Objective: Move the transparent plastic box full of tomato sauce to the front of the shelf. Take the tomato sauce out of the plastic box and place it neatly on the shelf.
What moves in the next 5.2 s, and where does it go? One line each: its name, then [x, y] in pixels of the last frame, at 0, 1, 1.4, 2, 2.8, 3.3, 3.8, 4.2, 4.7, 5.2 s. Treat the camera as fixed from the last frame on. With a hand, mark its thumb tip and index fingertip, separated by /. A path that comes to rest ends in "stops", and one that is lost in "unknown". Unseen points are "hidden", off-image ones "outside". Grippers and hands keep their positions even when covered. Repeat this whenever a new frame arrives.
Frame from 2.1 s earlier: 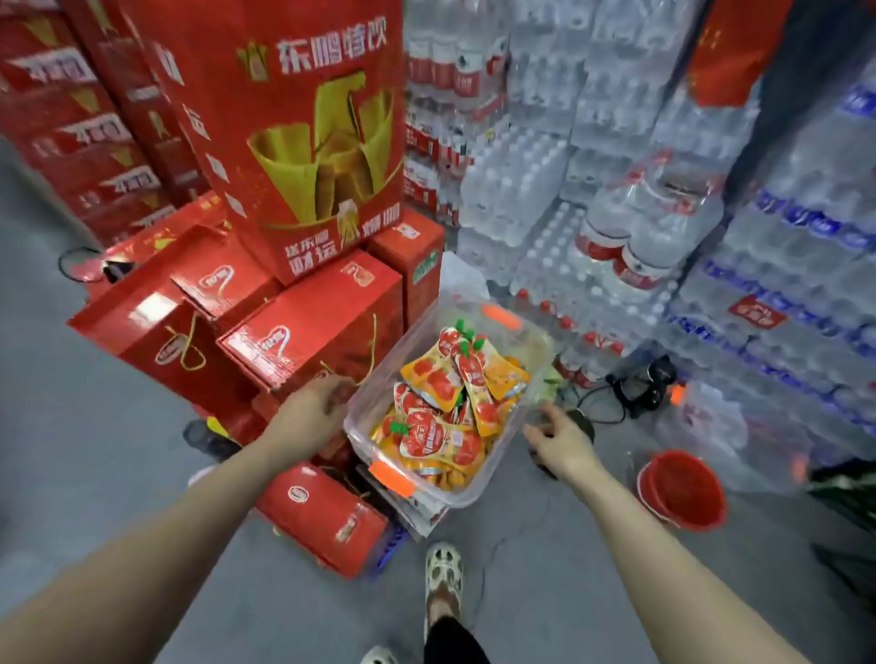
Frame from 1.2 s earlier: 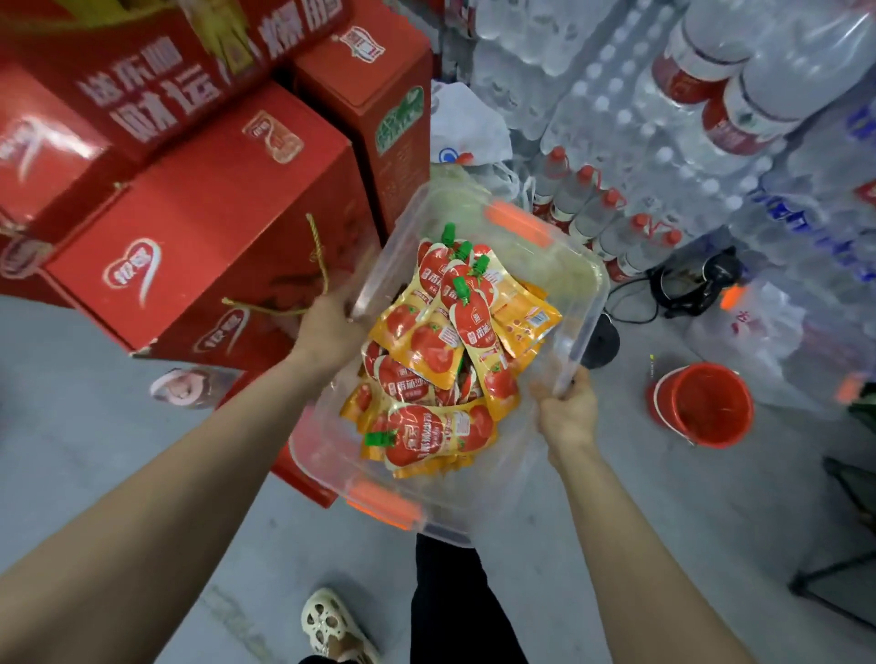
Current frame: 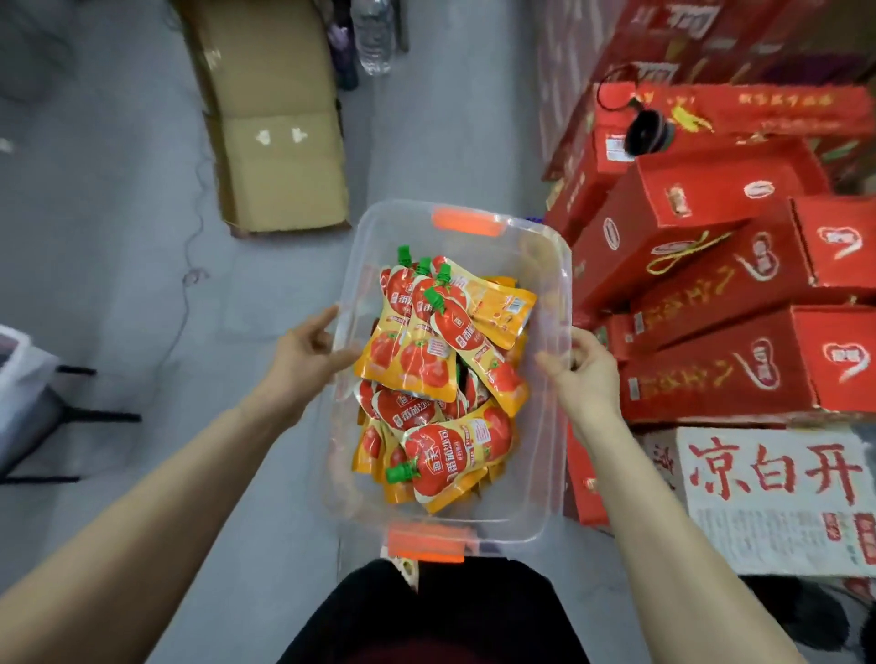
transparent plastic box with orange latches: [449, 376] outside outside outside outside outside outside outside stops
tomato sauce pouch with green cap: [424, 345] [424, 345] [424, 345] [424, 345] [424, 345] [424, 345] [424, 345] [424, 345] [424, 345] outside
tomato sauce pouch with green cap: [476, 349] [476, 349] [476, 349] [476, 349] [476, 349] [476, 349] [476, 349] [476, 349] outside outside
left hand: [359, 348]/[337, 306] outside outside outside outside outside outside outside outside outside
right hand: [538, 355]/[552, 333] outside outside outside outside outside outside outside outside outside

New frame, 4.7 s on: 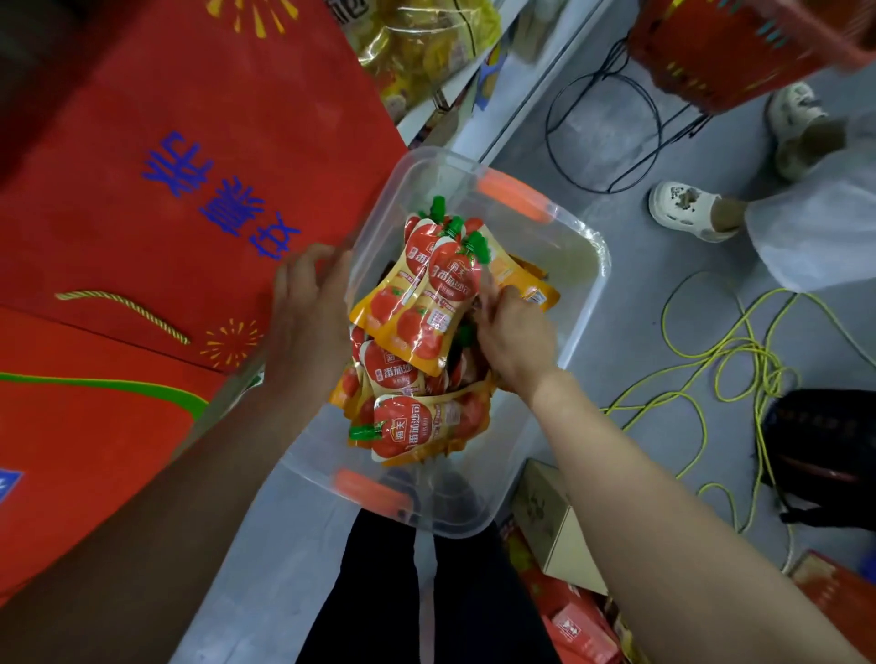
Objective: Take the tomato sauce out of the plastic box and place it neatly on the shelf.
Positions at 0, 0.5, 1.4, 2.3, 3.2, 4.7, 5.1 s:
tomato sauce pouch with green cap: [434, 308] [432, 296] [348, 389] hidden hidden hidden hidden
tomato sauce pouch with green cap: [482, 294] [474, 287] [457, 308] [325, 413] hidden hidden hidden
left hand: [330, 312]/[351, 250] [420, 334]/[408, 263] [371, 372]/[357, 346] outside unknown
right hand: [486, 295]/[499, 300] [465, 286]/[497, 254] [437, 337]/[459, 307] [224, 650]/[250, 550] unknown

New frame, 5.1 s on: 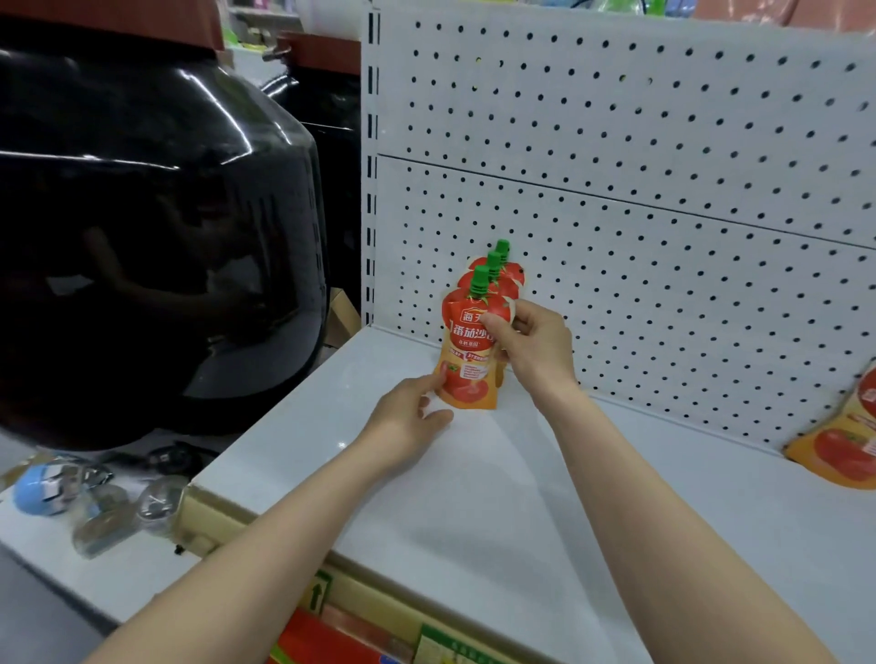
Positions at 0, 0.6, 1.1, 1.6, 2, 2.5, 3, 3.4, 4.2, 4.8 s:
tomato sauce pouch with green cap: [472, 345] [475, 334] [479, 305] stops
tomato sauce pouch with green cap: outside outside outside outside outside outside outside outside outside [333, 515]
tomato sauce pouch with green cap: outside outside outside outside outside outside outside outside outside [525, 481]
left hand: [450, 406]/[442, 367] [448, 393]/[448, 361] [531, 587]/[559, 562] outside outside outside outside outside outside [332, 493]/[342, 482]
right hand: [483, 314]/[481, 320] [496, 309]/[501, 310] [682, 611]/[672, 590] outside outside outside outside outside outside [562, 425]/[558, 440]

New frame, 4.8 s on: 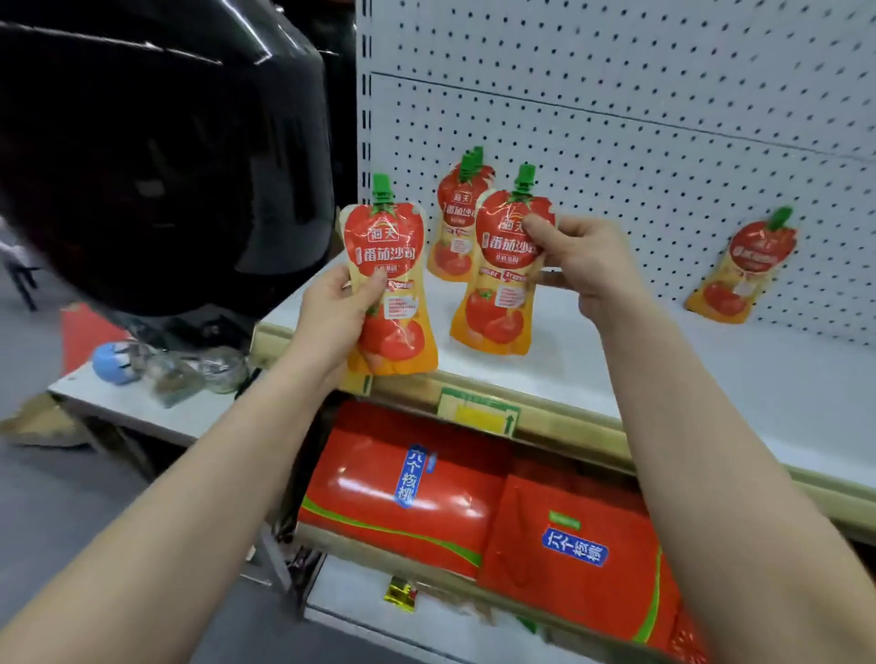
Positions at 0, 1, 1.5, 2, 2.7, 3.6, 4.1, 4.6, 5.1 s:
tomato sauce pouch with green cap: [387, 286] [404, 249] [443, 256] [445, 240] stops
tomato sauce pouch with green cap: [504, 271] [453, 233] [461, 214] stops
left hand: [385, 274]/[389, 270] [401, 232]/[401, 229] [425, 260]/[419, 249] [430, 282]/[419, 259] [433, 286]/[438, 267] outside outside outside outside
right hand: [526, 222]/[524, 240] [477, 193]/[481, 189] [462, 206]/[457, 218] [459, 190]/[467, 221] [502, 249]/[497, 246] outside outside outside outside

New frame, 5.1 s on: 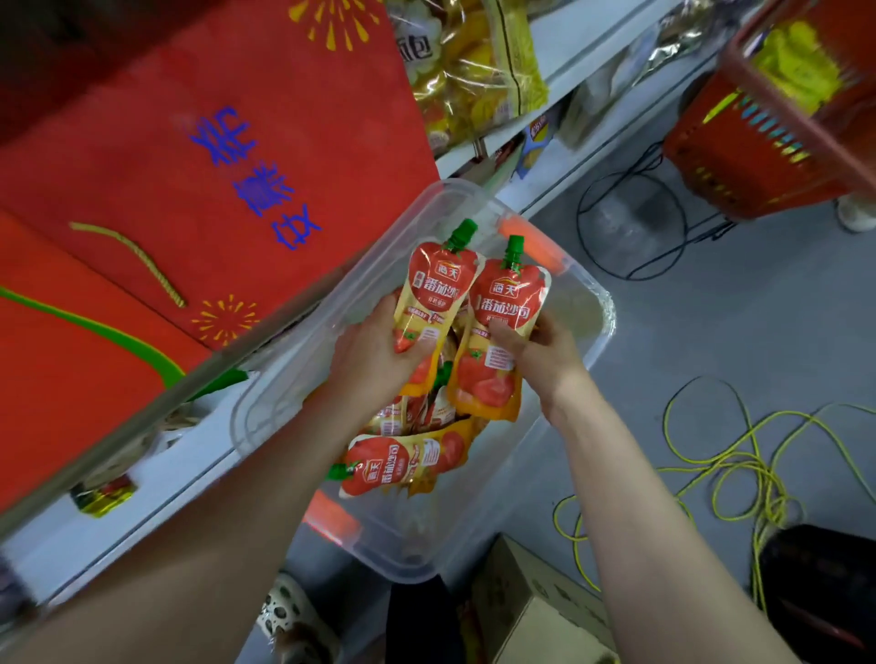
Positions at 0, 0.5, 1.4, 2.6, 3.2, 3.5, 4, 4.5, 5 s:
tomato sauce pouch with green cap: [431, 312] [157, 510] hidden hidden hidden hidden hidden hidden hidden
tomato sauce pouch with green cap: [498, 337] [357, 463] hidden hidden hidden hidden hidden hidden hidden
left hand: [437, 333]/[414, 306] [117, 580]/[95, 516] unknown
right hand: [490, 322]/[496, 308] [317, 434]/[307, 418] unknown

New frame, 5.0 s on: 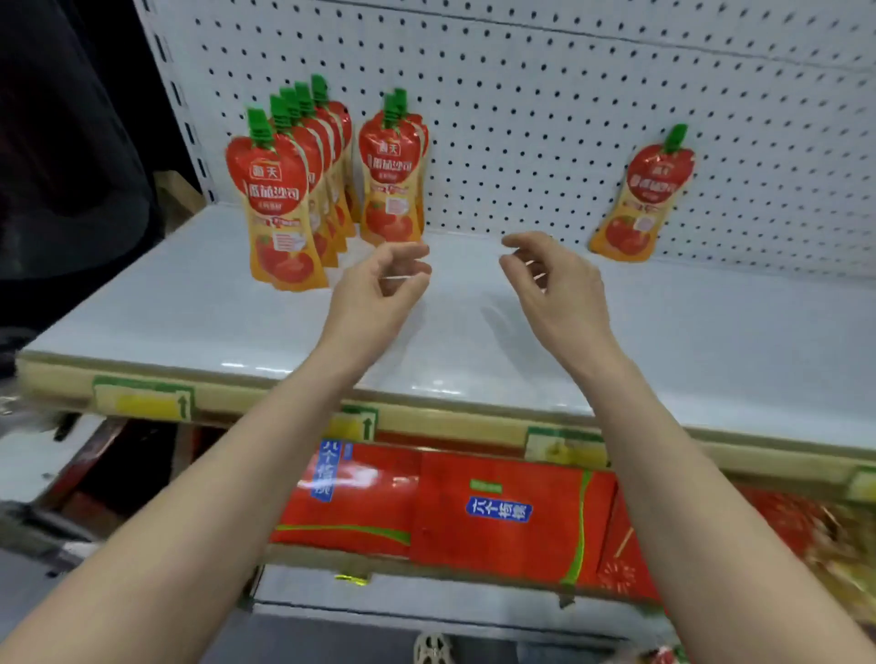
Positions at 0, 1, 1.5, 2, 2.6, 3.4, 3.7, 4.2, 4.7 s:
tomato sauce pouch with green cap: hidden outside outside outside outside outside [551, 629] [322, 350] [300, 272]
tomato sauce pouch with green cap: hidden outside outside outside outside outside [753, 629] [509, 288] [410, 220]
left hand: [424, 277]/[429, 250] outside outside outside outside outside [557, 609]/[543, 566] [327, 323]/[305, 294] [298, 253]/[282, 234]
right hand: [509, 255]/[502, 242] outside outside outside outside outside [759, 617]/[754, 580] [509, 275]/[509, 258] [406, 205]/[415, 194]

